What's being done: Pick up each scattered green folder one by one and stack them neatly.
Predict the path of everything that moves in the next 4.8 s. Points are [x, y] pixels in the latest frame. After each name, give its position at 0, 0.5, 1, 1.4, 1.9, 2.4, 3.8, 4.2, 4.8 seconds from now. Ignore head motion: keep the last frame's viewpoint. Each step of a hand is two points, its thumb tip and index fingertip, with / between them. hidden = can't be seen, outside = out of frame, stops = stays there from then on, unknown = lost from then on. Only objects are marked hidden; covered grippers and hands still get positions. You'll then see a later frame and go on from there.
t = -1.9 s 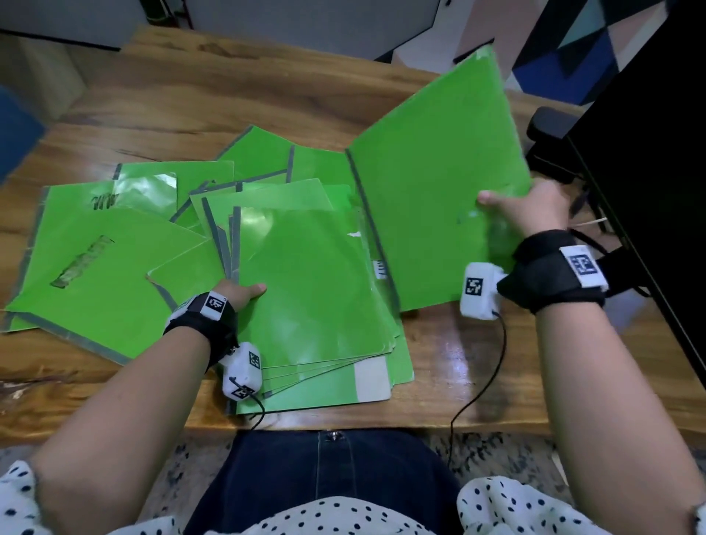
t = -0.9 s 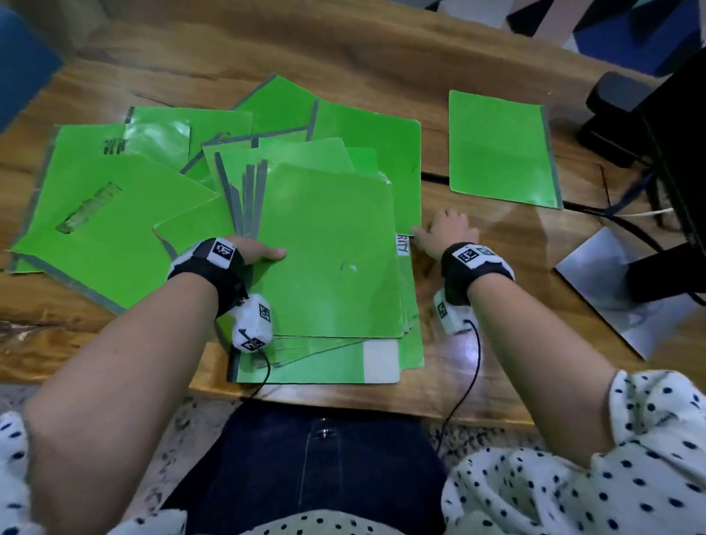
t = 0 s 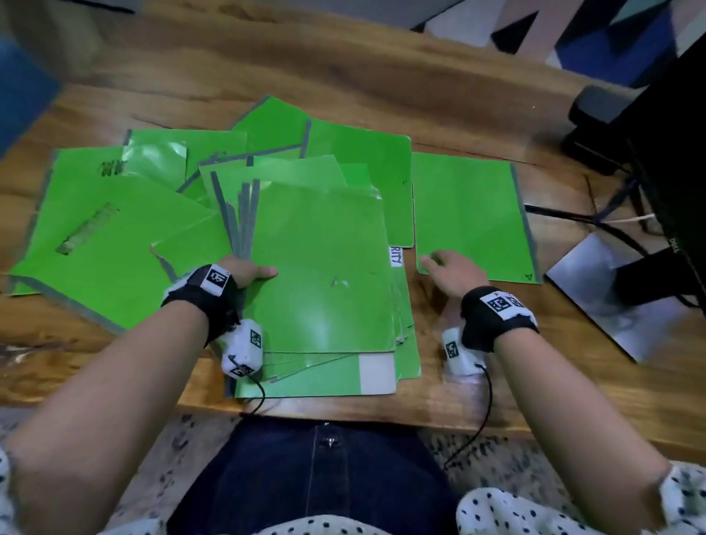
green folder with small scuff: [320, 268] [318, 266] [326, 268] [321, 271] [323, 272] [305, 268] hidden hidden hidden
green folder marked A: [472, 217] [469, 218] [482, 208] [480, 136] [445, 141] [429, 244] [332, 262] [367, 227] [422, 228]
stack of green folders: [318, 281] [316, 280] [322, 282] [319, 284] [320, 285] [313, 289] [332, 268] [369, 239] [421, 244]
green folders labeled SECURITY: [193, 248] [193, 248] [193, 248] [193, 248] [193, 248] [193, 248] [193, 248] [193, 248] [265, 298]
left hand: [280, 272]/[241, 275] [282, 269]/[242, 275] [292, 267]/[245, 272] [286, 271]/[243, 275] [286, 271]/[245, 276] [280, 253]/[245, 268] [307, 243]/[244, 242] [332, 220]/[285, 216] [285, 263]/[249, 254]
right hand: [423, 257]/[438, 259] [478, 275]/[529, 280] [506, 250]/[521, 255] [499, 174]/[512, 167] [495, 191]/[495, 180] [476, 162]/[478, 141] [362, 292]/[408, 271] [396, 235]/[417, 245] [459, 196]/[477, 225]

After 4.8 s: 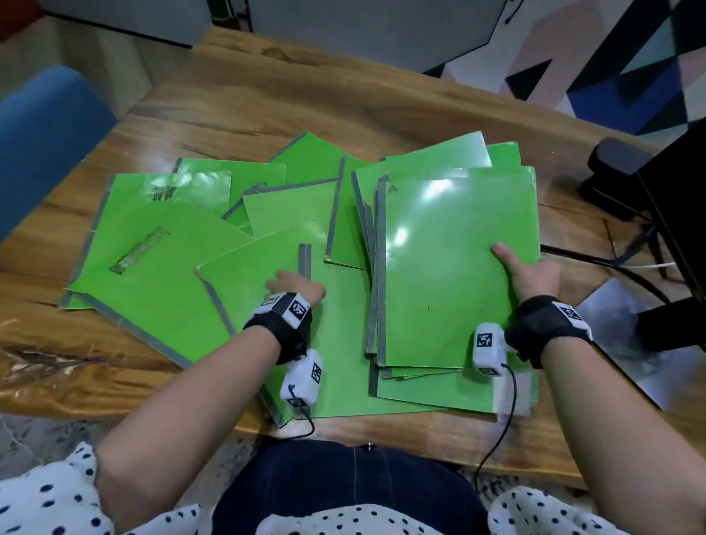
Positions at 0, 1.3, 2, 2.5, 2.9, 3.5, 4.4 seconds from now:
green folder marked A: [458, 268] [432, 273] [428, 286] hidden hidden hidden hidden
stack of green folders: [452, 281] [430, 287] [425, 303] [404, 335] [400, 326] [416, 326] [417, 319]
green folders labeled SECURITY: [303, 325] [293, 318] [308, 171] [376, 283] [387, 289] [423, 295] [419, 294]
left hand: [322, 292]/[287, 281] [228, 296]/[228, 298] [283, 89]/[278, 66] [314, 229]/[302, 228] [336, 289]/[310, 277] [335, 238]/[304, 224] [321, 224]/[300, 204]
right hand: [493, 240]/[507, 267] [470, 242]/[494, 272] [464, 259]/[486, 283] [458, 286]/[481, 308] [461, 283]/[478, 308] [455, 287]/[476, 306] [455, 282]/[471, 297]

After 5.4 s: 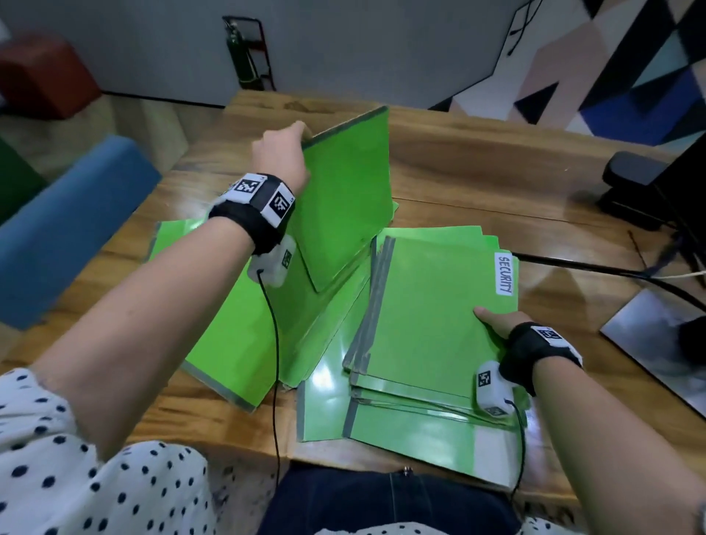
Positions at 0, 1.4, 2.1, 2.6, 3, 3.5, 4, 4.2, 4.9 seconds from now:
stack of green folders: [436, 342] [433, 358] [436, 341] [433, 341] stops
green folders labeled SECURITY: [441, 314] [492, 312] hidden hidden hidden hidden hidden hidden hidden
bunch of plain green folders: [340, 204] [383, 268] [428, 299] [429, 313] [429, 313] [426, 312] [424, 311] [424, 311] [426, 317]
green folder with torn label: [237, 336] [237, 336] [237, 336] [245, 300] [279, 291] [283, 265] [307, 298] [305, 295] [304, 272]
left hand: [290, 161]/[306, 134] [347, 303]/[320, 285] [399, 311]/[373, 294] [338, 314]/[297, 293] [270, 317]/[217, 315] [267, 284]/[221, 272] [278, 302]/[247, 273] [276, 304]/[244, 274] [271, 261]/[245, 236]
right hand: [470, 310]/[494, 326] [474, 317]/[489, 333] [479, 298]/[496, 324] [472, 314]/[501, 333] stops

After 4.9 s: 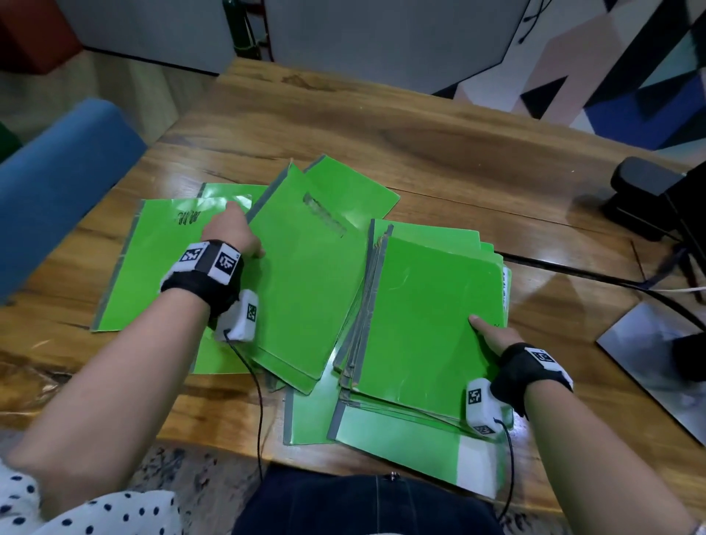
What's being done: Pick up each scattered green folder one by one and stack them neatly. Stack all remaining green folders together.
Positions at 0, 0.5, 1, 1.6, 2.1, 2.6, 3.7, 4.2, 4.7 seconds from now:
stack of green folders: [425, 345] [427, 353] [419, 350] [423, 343] [423, 340] [420, 342] [417, 344] [409, 341] [419, 337]
bunch of plain green folders: [430, 329] [435, 331] [476, 339] hidden hidden hidden hidden hidden hidden
green folder with torn label: [300, 270] [351, 192] [403, 306] [422, 309] [423, 308] [418, 304] [418, 311] hidden hidden
green folder labeled IT: hidden [269, 333] [269, 333] [287, 293] [301, 299] [242, 279] [311, 171] [391, 313] [421, 312]
green folder with black handwriting: [157, 259] [157, 259] [157, 259] [157, 259] [157, 259] [161, 243] [286, 163] hidden hidden
left hand: [263, 253]/[237, 224] [310, 185]/[283, 158] [363, 305]/[340, 281] [285, 286]/[249, 260] [275, 310]/[232, 281] [215, 298]/[162, 286] [267, 170]/[253, 133] [342, 304]/[321, 283] [384, 313]/[348, 293]
right hand: [467, 317]/[492, 337] [467, 315]/[491, 337] [458, 309]/[491, 335] [461, 318]/[493, 338] [459, 317]/[490, 339] [459, 315]/[487, 336] [456, 314]/[486, 333] [463, 324]/[482, 336] [459, 307]/[477, 331]

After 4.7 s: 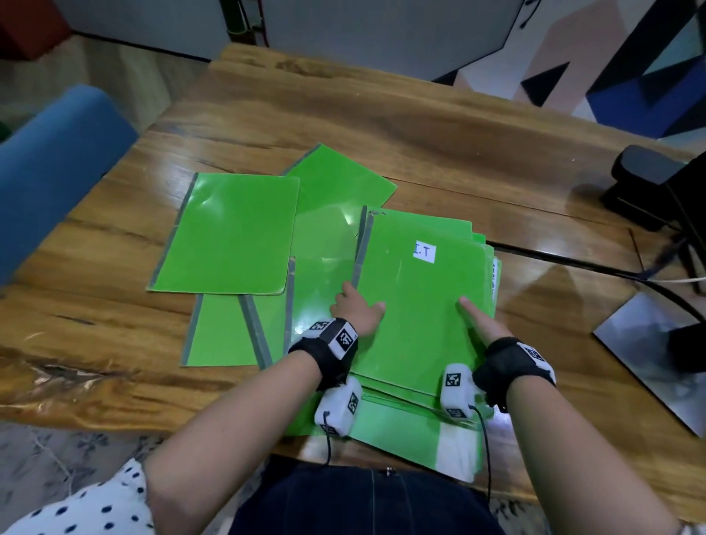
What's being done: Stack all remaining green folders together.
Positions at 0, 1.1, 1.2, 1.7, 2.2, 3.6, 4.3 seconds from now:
green folder labeled IT: [417, 303] [421, 299] [421, 299] [423, 300] [423, 305] [424, 308] [476, 311]
green folder labeled ADMIN: [322, 298] [315, 314] [305, 311] [296, 273] [286, 244] [287, 234] [382, 321]
plain green folder: [232, 234] [232, 234] [232, 234] [232, 234] [232, 234] [280, 115] [436, 243]
left hand: [380, 305]/[344, 284] [298, 297]/[290, 268] [288, 280]/[286, 253] [292, 194]/[302, 185] [243, 228]/[216, 219] [245, 173]/[256, 153] [335, 278]/[317, 254]
right hand: [456, 298]/[474, 322] [451, 302]/[476, 326] [450, 302]/[475, 326] [458, 305]/[485, 326] [453, 305]/[480, 328] [458, 311]/[484, 333] [480, 292]/[481, 316]

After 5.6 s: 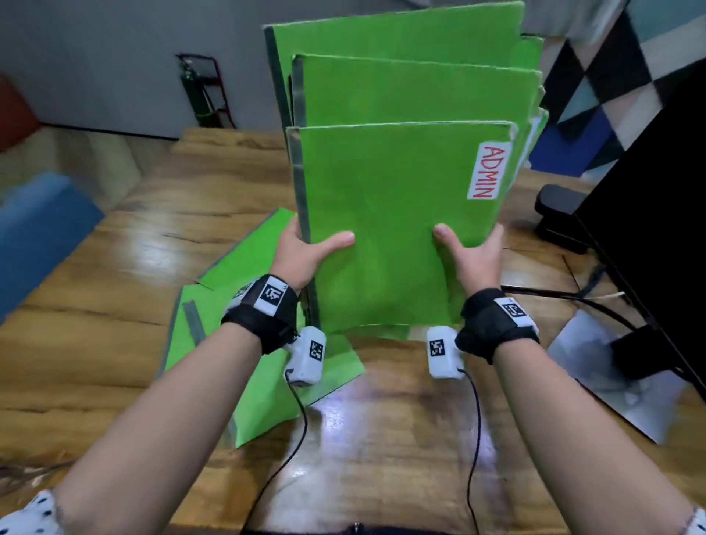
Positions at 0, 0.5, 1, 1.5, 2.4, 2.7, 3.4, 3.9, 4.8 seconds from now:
stack of green folders: [399, 193] [387, 243] [394, 243] [396, 245] [398, 353] [395, 360] stops
green folder labeled ADMIN: [395, 226] [384, 271] [387, 284] [390, 286] [398, 363] [396, 370] stops
green folder with grey spine: [270, 359] [270, 359] [270, 359] [270, 359] [270, 359] [255, 323] [262, 342] [246, 343] [195, 310]
green folder with grey spine: [182, 336] [182, 336] [182, 336] [182, 336] [182, 336] [182, 336] [182, 336] [223, 355] [141, 368]
left hand: [353, 232]/[319, 217] [341, 283]/[325, 251] [349, 276]/[322, 234] [348, 294]/[323, 252] [358, 367]/[322, 369] [313, 334]/[283, 357] [250, 370]/[185, 380] [224, 366]/[179, 373] [182, 312]/[147, 300]
right hand: [432, 225]/[470, 221] [416, 271]/[454, 251] [473, 191]/[485, 183] [439, 261]/[452, 263] [436, 329]/[455, 354] [425, 331]/[453, 357] [428, 341]/[455, 363] stops

